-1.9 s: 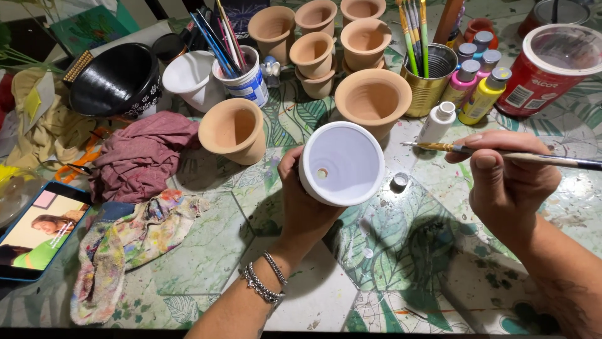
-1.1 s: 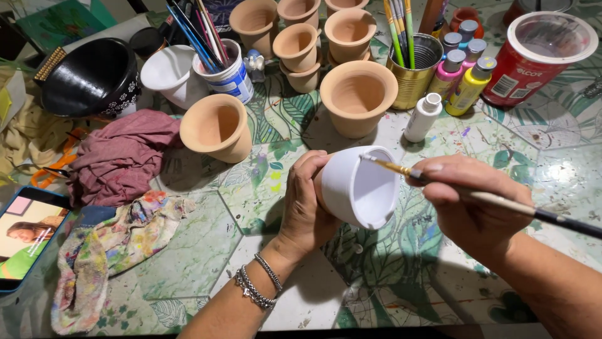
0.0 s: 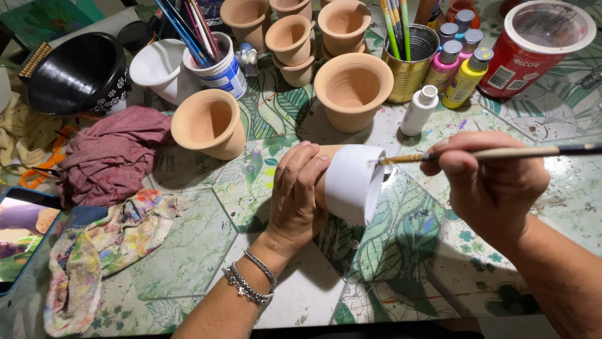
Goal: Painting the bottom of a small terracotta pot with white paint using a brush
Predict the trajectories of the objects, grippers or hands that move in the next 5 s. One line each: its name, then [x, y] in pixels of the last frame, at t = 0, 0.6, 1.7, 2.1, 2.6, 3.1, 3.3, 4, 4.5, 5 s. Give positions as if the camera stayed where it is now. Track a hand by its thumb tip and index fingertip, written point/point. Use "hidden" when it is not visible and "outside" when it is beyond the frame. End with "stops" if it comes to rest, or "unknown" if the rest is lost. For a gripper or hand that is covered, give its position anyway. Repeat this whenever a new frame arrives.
small terracotta pot partly painted white: [346, 183] [339, 176] [285, 134] [273, 131] [286, 132] [321, 165] [325, 176] [340, 195] [331, 184] [348, 202]
long paintbrush with gold ferrule: [499, 153] [488, 198] [432, 145] [436, 147] [455, 128] [477, 211] [454, 244] [476, 146] [458, 277] [472, 157]
left hand: [320, 182]/[324, 158] [313, 168]/[327, 162] [319, 178]/[270, 130] [311, 174]/[270, 127] [303, 168]/[267, 122] [304, 171]/[292, 146] [313, 178]/[296, 151] [330, 211]/[327, 156] [323, 194]/[309, 151] [343, 222]/[336, 167]
right hand: [455, 158]/[445, 150] [437, 196]/[425, 181] [390, 150]/[389, 152] [397, 150]/[394, 153] [413, 137]/[409, 146] [425, 207]/[412, 185] [385, 221]/[385, 197] [431, 152]/[425, 150] [379, 251]/[379, 228] [431, 166]/[420, 159]

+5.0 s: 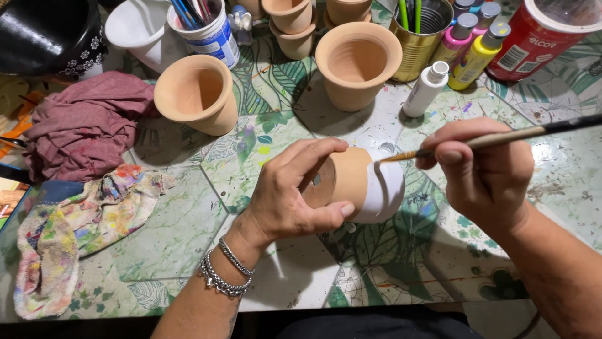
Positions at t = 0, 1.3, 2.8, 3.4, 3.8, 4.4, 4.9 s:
small terracotta pot partly painted white: [354, 185] [373, 207] [353, 176] [359, 187] [339, 156] [346, 165] [353, 178]
long paintbrush with gold ferrule: [494, 139] [498, 104] [502, 153] [502, 150] [449, 257] [496, 166] [501, 182]
left hand: [348, 206]/[342, 146] [350, 240]/[369, 182] [339, 193]/[332, 143] [342, 201]/[336, 149] [306, 143]/[300, 152] [330, 180]/[317, 139] [336, 193]/[326, 144]
right hand: [448, 148]/[434, 141] [442, 122]/[427, 131] [455, 164]/[441, 149] [440, 154]/[427, 145] [394, 236]/[397, 202] [450, 175]/[443, 158] [448, 181]/[435, 163]

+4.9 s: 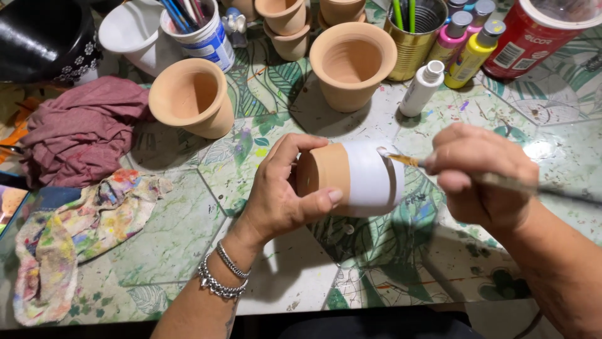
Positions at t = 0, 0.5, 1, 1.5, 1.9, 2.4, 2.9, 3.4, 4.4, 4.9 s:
small terracotta pot partly painted white: [350, 179] [326, 139] [275, 101] [269, 108] [276, 110] [280, 108] [334, 157] [346, 164] [372, 189] [353, 157]
long paintbrush with gold ferrule: [499, 181] [526, 194] [454, 114] [568, 7] [496, 6] outside [521, 97] [491, 196] [505, 132] [436, 267]
left hand: [333, 194]/[323, 146] [287, 144]/[289, 122] [235, 128]/[305, 118] [229, 120]/[303, 108] [231, 125]/[303, 118] [238, 126]/[305, 119] [318, 193]/[313, 135] [337, 204]/[330, 139] [319, 214]/[366, 183] [347, 200]/[328, 132]
right hand: [445, 181]/[432, 162] [502, 205]/[460, 187] [410, 131]/[406, 129] [531, 1]/[516, 20] [473, 3]/[474, 17] outside/[511, 10] [537, 87]/[496, 99] [429, 188]/[417, 170] [450, 143]/[432, 139] [386, 256]/[391, 225]

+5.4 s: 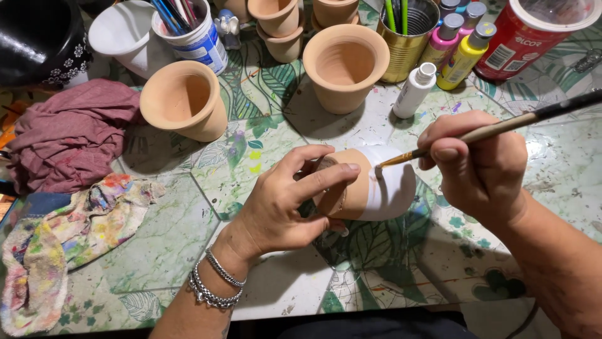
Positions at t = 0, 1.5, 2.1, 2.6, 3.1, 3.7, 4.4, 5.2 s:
small terracotta pot partly painted white: [364, 184] [359, 167] [371, 182] [356, 159] [354, 160] [349, 159] [370, 182] [361, 164]
long paintbrush with gold ferrule: [491, 130] [456, 259] [502, 125] [499, 196] [493, 178] [462, 259] [493, 179] [519, 168]
left hand: [326, 216]/[352, 169] [333, 205]/[344, 166] [310, 203]/[359, 191] [336, 203]/[328, 150] [340, 208]/[322, 141] [341, 206]/[325, 145] [332, 208]/[359, 184] [327, 199]/[339, 173]
right hand: [447, 145]/[431, 138] [406, 254]/[402, 209] [466, 136]/[445, 134] [455, 202]/[436, 175] [448, 190]/[439, 164] [405, 250]/[397, 210] [431, 178]/[430, 155] [463, 177]/[522, 157]

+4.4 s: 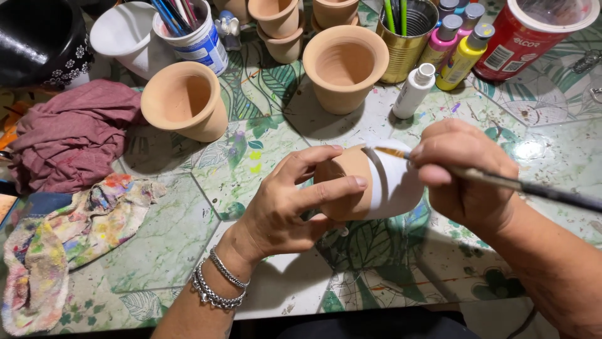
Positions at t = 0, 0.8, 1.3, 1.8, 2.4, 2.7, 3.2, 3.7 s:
small terracotta pot partly painted white: [368, 182] [359, 165] [341, 146] [355, 170] [333, 150] [345, 166] [341, 139] [309, 100]
long paintbrush with gold ferrule: [489, 179] [514, 167] [471, 255] [505, 149] [408, 268] [476, 185] [520, 110] [525, 104]
left hand: [330, 208]/[357, 184] [326, 199]/[337, 174] [325, 196]/[303, 137] [332, 213]/[332, 158] [313, 171]/[294, 128] [337, 197]/[319, 138] [309, 173]/[291, 118] [264, 142]/[308, 127]
right hand: [428, 178]/[427, 155] [460, 176]/[516, 156] [408, 244]/[401, 211] [450, 157]/[440, 141] [364, 257]/[368, 228] [419, 191]/[409, 172] [555, 112]/[513, 117] [569, 113]/[537, 100]

